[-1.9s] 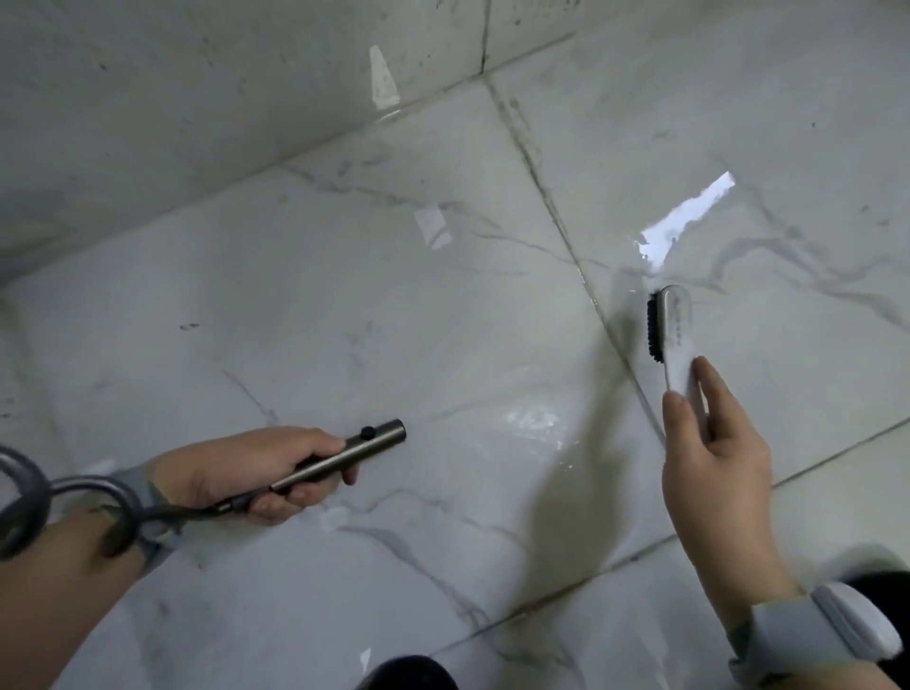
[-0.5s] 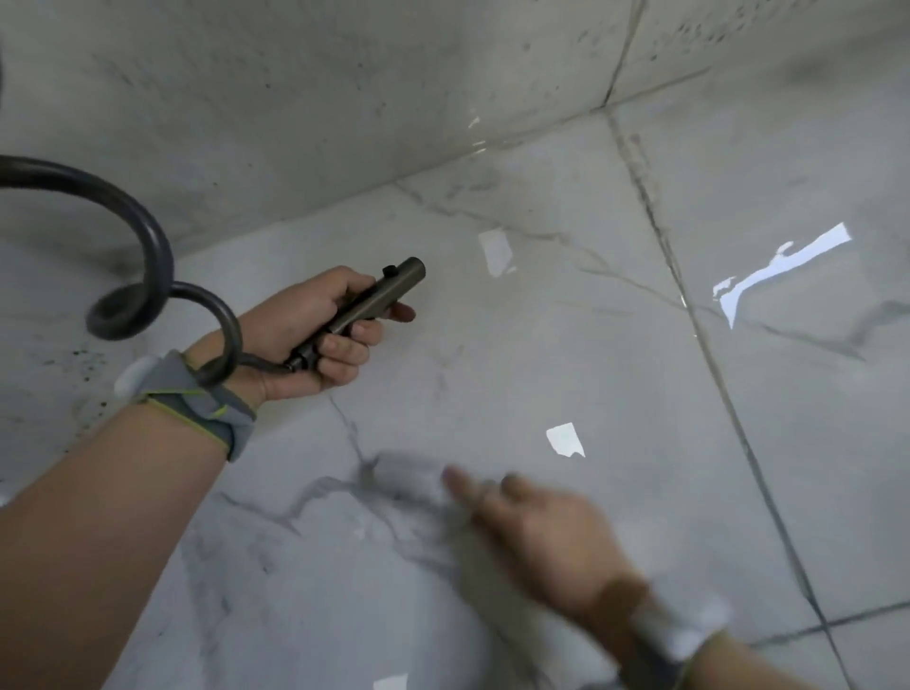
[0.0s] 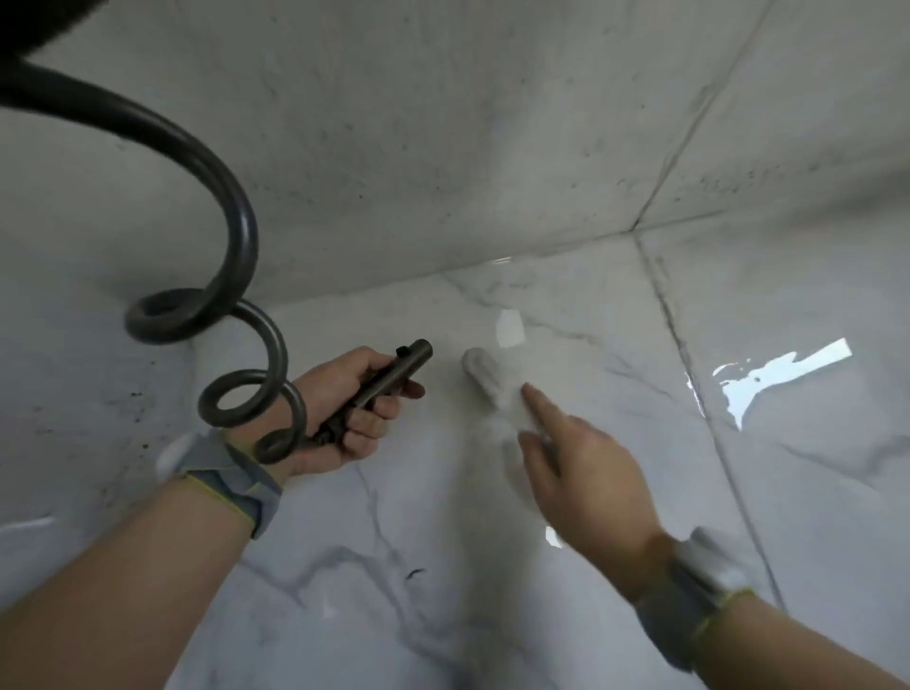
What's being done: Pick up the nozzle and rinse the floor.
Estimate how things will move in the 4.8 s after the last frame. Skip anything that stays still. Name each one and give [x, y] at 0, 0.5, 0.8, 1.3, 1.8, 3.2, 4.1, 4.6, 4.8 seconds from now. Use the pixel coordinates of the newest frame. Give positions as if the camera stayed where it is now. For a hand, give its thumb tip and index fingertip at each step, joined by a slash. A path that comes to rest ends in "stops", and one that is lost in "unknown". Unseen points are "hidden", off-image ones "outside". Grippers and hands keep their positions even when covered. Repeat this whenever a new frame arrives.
metal spray nozzle with coiled hose: [378, 387] [367, 370] [373, 359] [407, 374] [579, 342] [909, 441] [825, 535] outside outside
white scrub brush with black bristles: [500, 387] [640, 285] [504, 311] [690, 251] [752, 471] outside outside outside outside
left hand: [396, 362]/[420, 392] [382, 343]/[406, 374] [386, 335]/[409, 367] [420, 350]/[439, 383] [588, 324]/[594, 357] outside [872, 527]/[866, 561] outside outside
right hand: [521, 441]/[520, 386] [651, 324]/[654, 302] [530, 347]/[539, 302] [706, 288]/[713, 259] [759, 511]/[769, 499] outside outside outside outside

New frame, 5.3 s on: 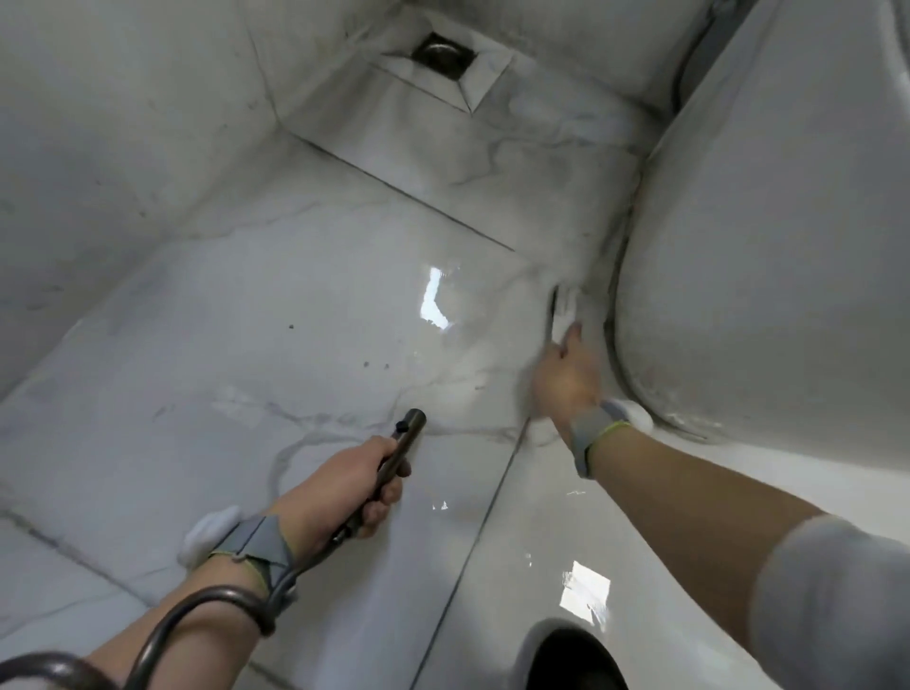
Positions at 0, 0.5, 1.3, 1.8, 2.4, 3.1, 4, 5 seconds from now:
metal spray nozzle with coiled hose: [385, 469] [332, 454] [120, 385] [129, 393] [31, 416] [15, 411] [30, 410] outside
white scrub brush with black bristles: [564, 317] [504, 288] [312, 453] [277, 393] [241, 295] [209, 319] [154, 403] [222, 194]
left hand: [391, 445]/[406, 471] [350, 419]/[369, 445] [154, 339]/[183, 381] [145, 359]/[178, 370] [51, 376]/[87, 385] [32, 370]/[71, 382] [45, 369]/[88, 383] outside
right hand: [557, 351]/[579, 328] [515, 321]/[531, 292] [380, 482]/[335, 420] [332, 403]/[299, 370] [281, 324]/[262, 291] [256, 330]/[232, 303] [207, 395]/[166, 378] [247, 215]/[241, 193]

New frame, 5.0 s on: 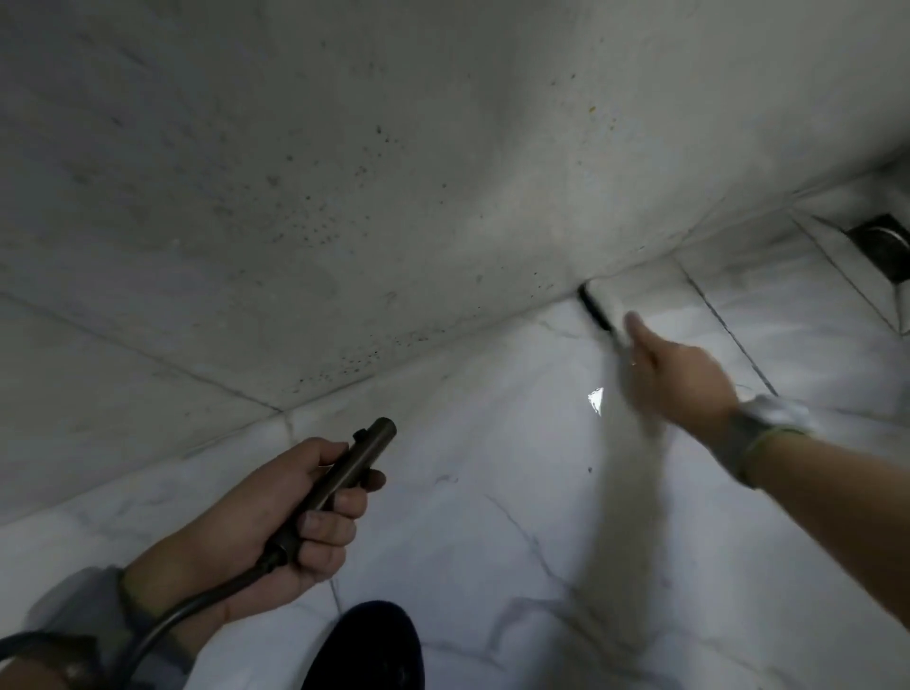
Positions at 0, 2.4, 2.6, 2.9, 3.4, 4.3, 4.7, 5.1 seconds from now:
metal spray nozzle with coiled hose: [334, 487] hidden [382, 443] [470, 409] [443, 387] [390, 409] [385, 405] [286, 476]
white scrub brush with black bristles: [607, 314] hidden [638, 455] [555, 506] [543, 434] [702, 293] [466, 394] [713, 321]

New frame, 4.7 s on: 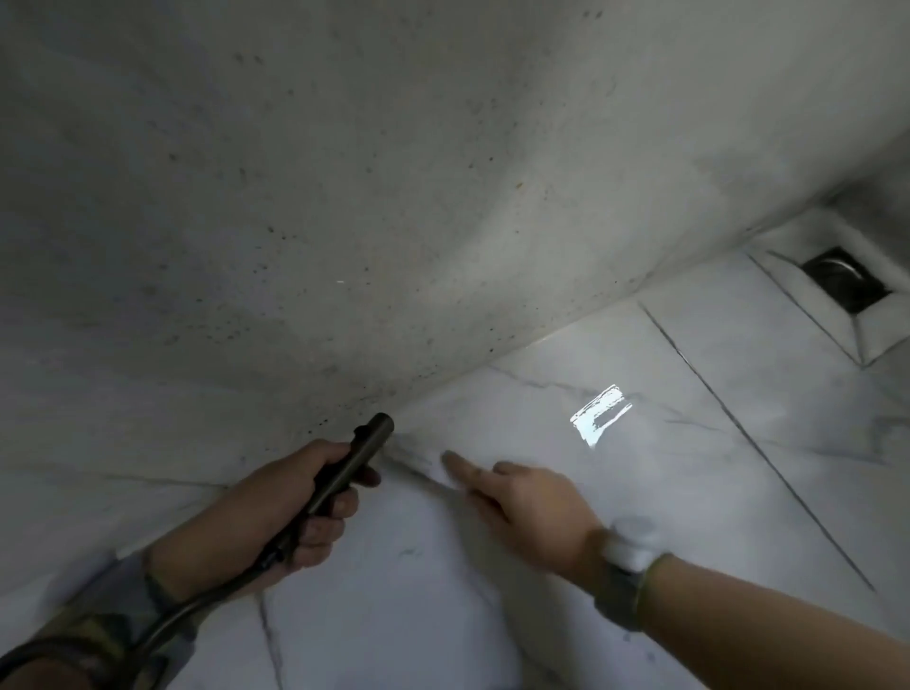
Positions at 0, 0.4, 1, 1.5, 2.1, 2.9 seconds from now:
metal spray nozzle with coiled hose: [331, 484] [218, 576] [185, 633] outside outside [488, 642]
white scrub brush with black bristles: [424, 461] [675, 367] [645, 465] [726, 497] outside [899, 520]
left hand: [355, 452]/[377, 484] [257, 530]/[275, 571] [210, 593]/[222, 636] outside outside [489, 621]/[492, 666]
right hand: [481, 484]/[459, 437] [693, 398]/[707, 377] [679, 496]/[697, 506] [765, 518]/[791, 559] outside outside

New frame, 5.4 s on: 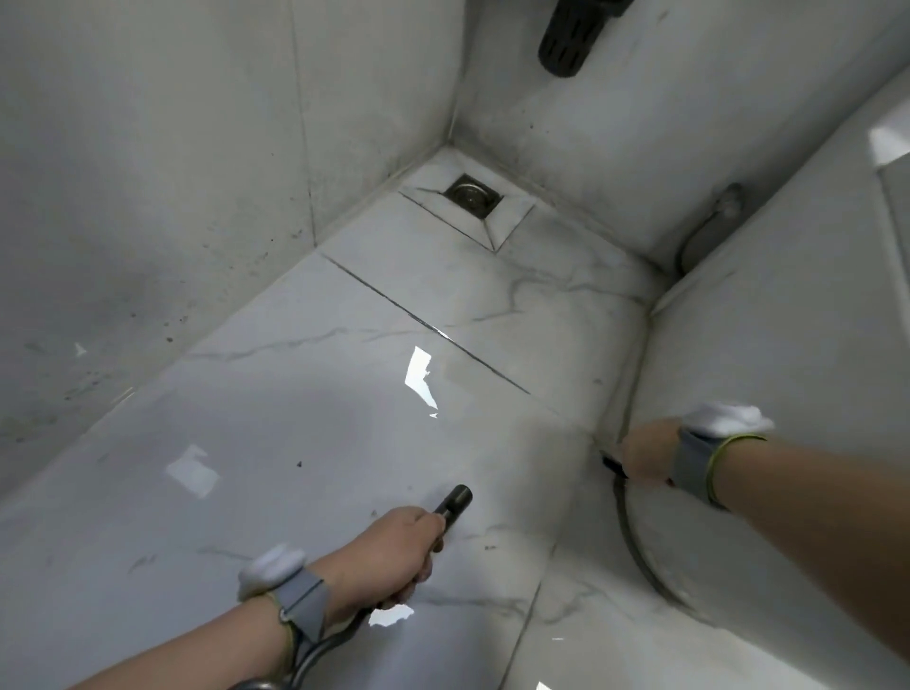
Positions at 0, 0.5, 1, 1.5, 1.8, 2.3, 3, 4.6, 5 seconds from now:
metal spray nozzle with coiled hose: [438, 524] [448, 520] [352, 461] [91, 474] [138, 377] [295, 265] [365, 366] [451, 314] [425, 291]
white scrub brush with black bristles: hidden hidden [554, 404] [458, 403] [430, 401] [433, 414] [480, 338] [592, 309] [565, 316]
left hand: [434, 516]/[438, 545] [449, 516]/[449, 548] [351, 455]/[357, 480] [90, 473]/[117, 492] [139, 369]/[158, 405] [312, 233]/[318, 310] [384, 328]/[395, 370] [471, 299]/[470, 319] [442, 277]/[453, 293]

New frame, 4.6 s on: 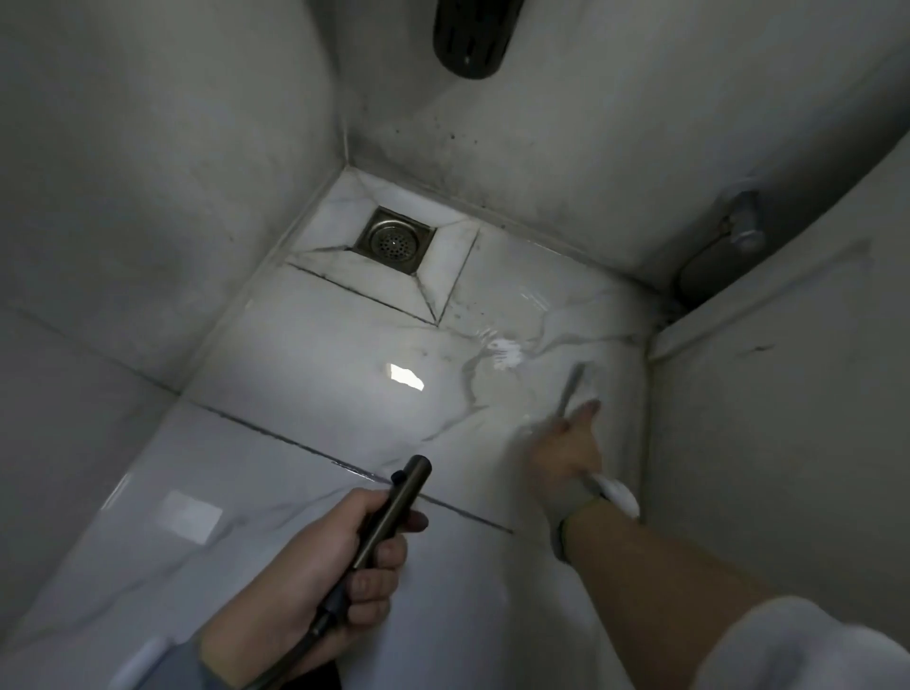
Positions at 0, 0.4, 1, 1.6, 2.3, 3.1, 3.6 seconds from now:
metal spray nozzle with coiled hose: [378, 534] [336, 494] [498, 523] [360, 438] [350, 421] [276, 435] [221, 445]
white scrub brush with black bristles: [580, 394] [547, 411] [643, 442] [454, 279] [524, 259] [400, 315] [299, 361]
left hand: [405, 498]/[410, 524] [358, 458]/[380, 475] [516, 490]/[518, 537] [367, 412]/[396, 439] [356, 395]/[387, 424] unknown
right hand: [556, 421]/[586, 402] [522, 436]/[549, 425] [626, 430]/[640, 419] [466, 308]/[479, 284] [516, 287]/[525, 273] unknown

